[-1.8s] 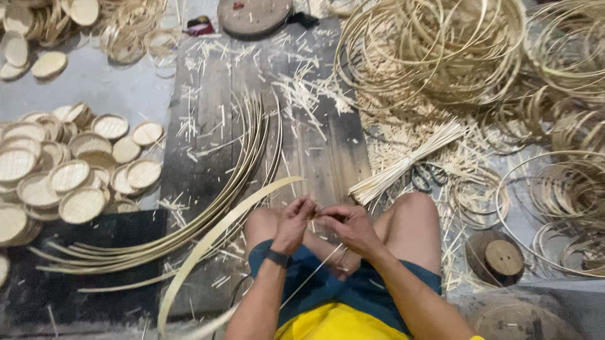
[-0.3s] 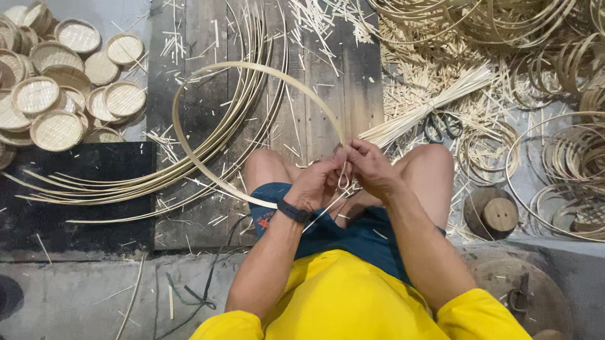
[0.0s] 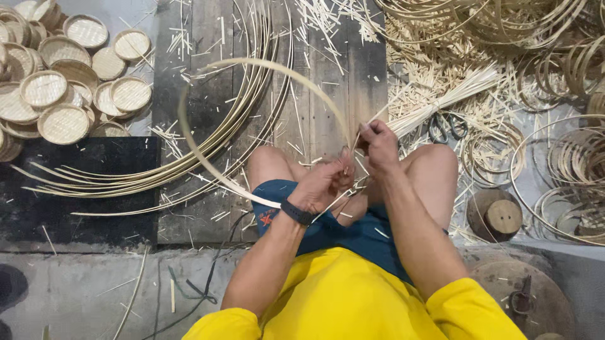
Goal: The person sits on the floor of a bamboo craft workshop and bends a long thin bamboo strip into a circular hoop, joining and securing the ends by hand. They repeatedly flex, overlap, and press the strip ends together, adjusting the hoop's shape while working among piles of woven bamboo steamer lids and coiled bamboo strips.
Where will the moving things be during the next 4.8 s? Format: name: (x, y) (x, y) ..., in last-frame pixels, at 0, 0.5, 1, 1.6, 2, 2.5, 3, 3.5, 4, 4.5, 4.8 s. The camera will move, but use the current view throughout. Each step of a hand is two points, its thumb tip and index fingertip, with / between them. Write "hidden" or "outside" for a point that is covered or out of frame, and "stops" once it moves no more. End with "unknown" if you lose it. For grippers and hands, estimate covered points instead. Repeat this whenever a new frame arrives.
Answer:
pale bamboo strip hoop: (265, 133) (264, 83) (389, 147) (375, 164) (376, 172) (344, 170) (351, 175) (351, 127) (347, 164) (341, 187) outside
thin white binding strip: (371, 123) (365, 141) hidden hidden hidden hidden hidden hidden hidden hidden hidden
left hand: (344, 153)/(346, 171) (344, 147)/(344, 154) (313, 146)/(312, 156) (303, 154)/(302, 164) (298, 162)/(297, 170) (267, 146)/(278, 157) (282, 134)/(279, 153) (265, 116)/(281, 131) (280, 113)/(281, 132) (290, 126)/(298, 139) (298, 177)/(294, 172)
right hand: (354, 120)/(355, 128) (385, 114)/(380, 120) (327, 101)/(326, 109) (313, 115)/(313, 115) (326, 136)/(327, 130) (427, 130)/(426, 124) (441, 110)/(436, 130) (457, 126)/(433, 129) (448, 126)/(432, 142) (430, 153)/(425, 155) (587, 146)/(570, 141)

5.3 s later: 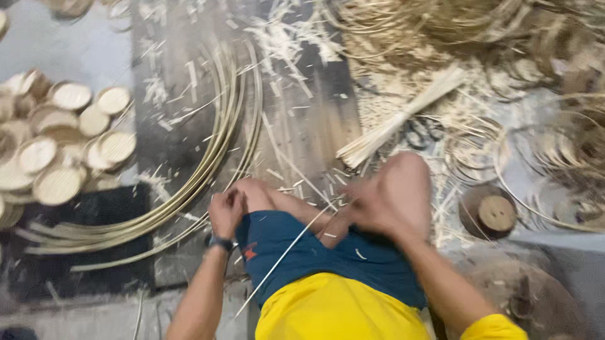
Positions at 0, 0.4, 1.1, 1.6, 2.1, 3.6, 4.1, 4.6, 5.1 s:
yellowish bamboo strip hoop: hidden (186, 176) (162, 178) (223, 216) (307, 226) (295, 205) (293, 203) (297, 207) (308, 208)
thin white binding strip: (284, 257) (261, 228) (262, 206) (449, 146) hidden (296, 257) (293, 249) (329, 259) (332, 257)
left hand: (246, 187)/(237, 185) (193, 175)/(165, 157) (170, 171)/(166, 172) (226, 224)/(231, 214) (150, 202)/(122, 200) (292, 172)/(292, 186) (300, 176)/(302, 190) (302, 191)/(303, 200) (303, 198)/(304, 205)
right hand: (347, 214)/(345, 188) (301, 226)/(295, 223) (297, 213)/(295, 209) (437, 131)/(411, 122) (522, 129)/(503, 132) (343, 203)/(295, 189) (341, 204)/(300, 186) (335, 197)/(333, 180) (337, 203)/(337, 186)

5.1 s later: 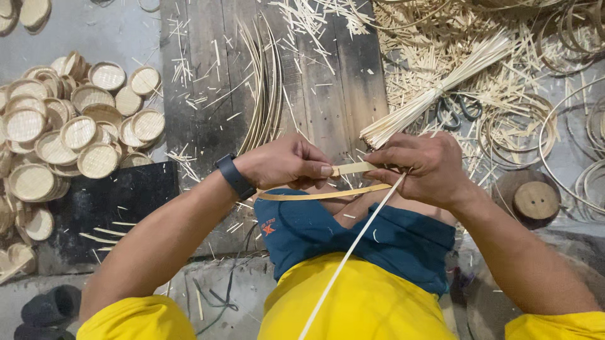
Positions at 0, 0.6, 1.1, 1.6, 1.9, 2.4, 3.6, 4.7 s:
yellowish bamboo strip hoop: (336, 182) (342, 184) (344, 180) (343, 178) (345, 182) (346, 183) (344, 187) (329, 145)
thin white binding strip: (364, 231) (370, 228) (362, 209) (356, 195) (357, 200) (333, 166) (337, 159) (309, 118)
left hand: (331, 172)/(332, 180) (339, 179)/(335, 189) (341, 173)/(341, 179) (335, 166)/(336, 175) (338, 174)/(338, 181) (339, 177)/(341, 181) (341, 184)/(339, 191) (326, 164)/(328, 162)
right hand: (368, 178)/(369, 160) (374, 184)/(378, 169) (410, 183)/(411, 176) (415, 267)/(404, 279) (397, 267)/(390, 259) (363, 220)/(356, 236) (339, 153)/(342, 149) (350, 183)/(345, 172)

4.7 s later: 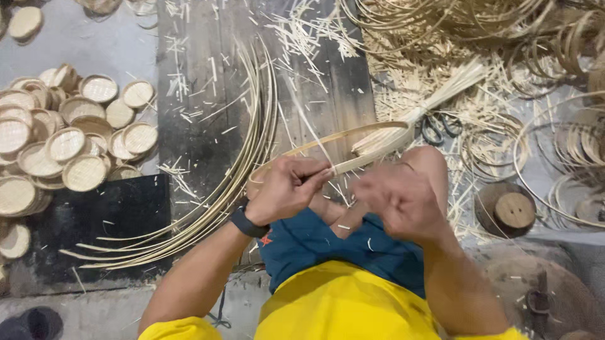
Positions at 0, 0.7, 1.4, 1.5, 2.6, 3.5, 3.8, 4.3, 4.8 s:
yellowish bamboo strip hoop: (331, 158) (364, 180) (348, 148) (315, 151) (343, 168) (315, 155) (301, 149) (350, 265) (253, 223)
thin white binding strip: (312, 132) (354, 180) (269, 162) (309, 229) (342, 175) (309, 169) (286, 169) (292, 185) (301, 174)
left hand: (328, 175)/(330, 173) (349, 202)/(358, 199) (330, 180)/(334, 177) (316, 168)/(322, 169) (325, 190)/(333, 188) (305, 177)/(299, 161) (281, 186)/(274, 172) (300, 194)/(300, 192) (293, 170)/(298, 172)
right hand: (352, 193)/(348, 183) (357, 137)/(357, 147) (339, 193)/(335, 187) (347, 183)/(344, 185) (340, 171)/(337, 169) (316, 176)/(310, 174) (280, 176)/(270, 172) (294, 189)/(299, 183) (312, 171)/(307, 165)

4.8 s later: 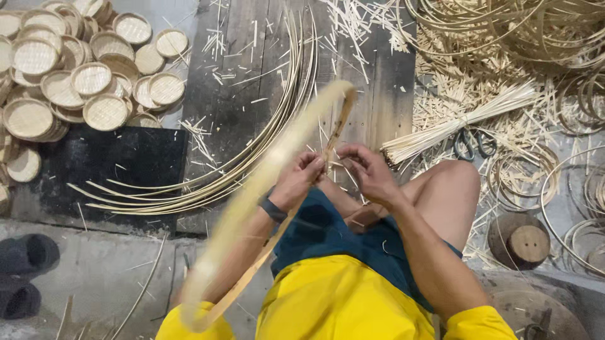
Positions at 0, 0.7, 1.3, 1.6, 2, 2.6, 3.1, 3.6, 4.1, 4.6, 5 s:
yellowish bamboo strip hoop: (269, 203) (252, 235) (339, 238) (362, 133) (374, 165) (368, 166) (409, 128) (391, 192) (385, 189) (400, 196) (375, 158)
thin white binding strip: (331, 164) (346, 182) (350, 177) (348, 156) (371, 166) (362, 217) (341, 162) (320, 165) hidden hidden hidden
left hand: (321, 158)/(324, 161) (341, 160)/(343, 171) (341, 149)/(337, 159) (313, 104)/(314, 97) (360, 144)/(368, 132) (344, 139)/(351, 130) (332, 128)/(329, 130) (318, 159)/(316, 166) (302, 149)/(308, 154) (317, 149)/(319, 169) (281, 140)/(285, 152)
right hand: (344, 164)/(339, 156) (350, 175)/(358, 178) (378, 171)/(377, 162) (517, 156)/(489, 157) (377, 149)/(367, 166) (350, 181)/(361, 196) (355, 127)/(352, 127) (318, 167)/(309, 160) (359, 133)/(361, 130) (350, 138)/(380, 127) (447, 94)/(438, 97)

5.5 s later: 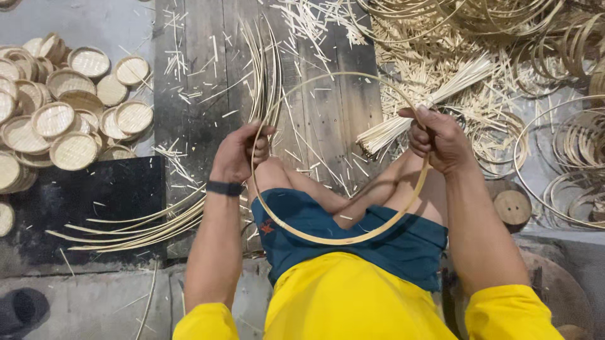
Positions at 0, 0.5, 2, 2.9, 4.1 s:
yellowish bamboo strip hoop: (340, 158) (348, 157) (352, 140) (584, 154) (584, 154)
left hand: (250, 121)/(263, 134) (254, 116)/(253, 137) (266, 127)/(276, 139) (248, 161)/(240, 159) (253, 173)/(253, 165)
right hand: (426, 109)/(406, 117) (444, 115)/(429, 135) (432, 154)/(424, 164) (410, 156)/(410, 155) (461, 122)/(433, 117)

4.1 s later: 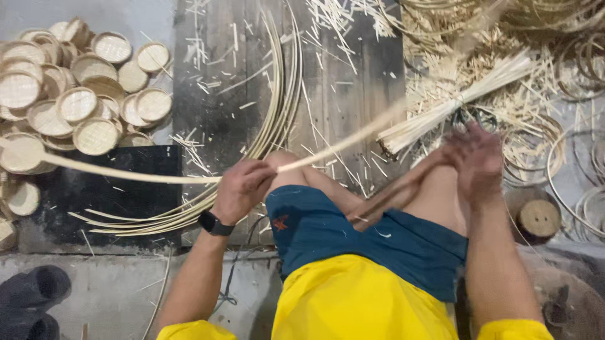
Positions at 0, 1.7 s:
long flat bamboo strip: (255, 175) (374, 197)
left hand: (274, 178)/(274, 170) (232, 152)/(248, 154)
right hand: (501, 135)/(467, 126) (479, 145)/(468, 130)

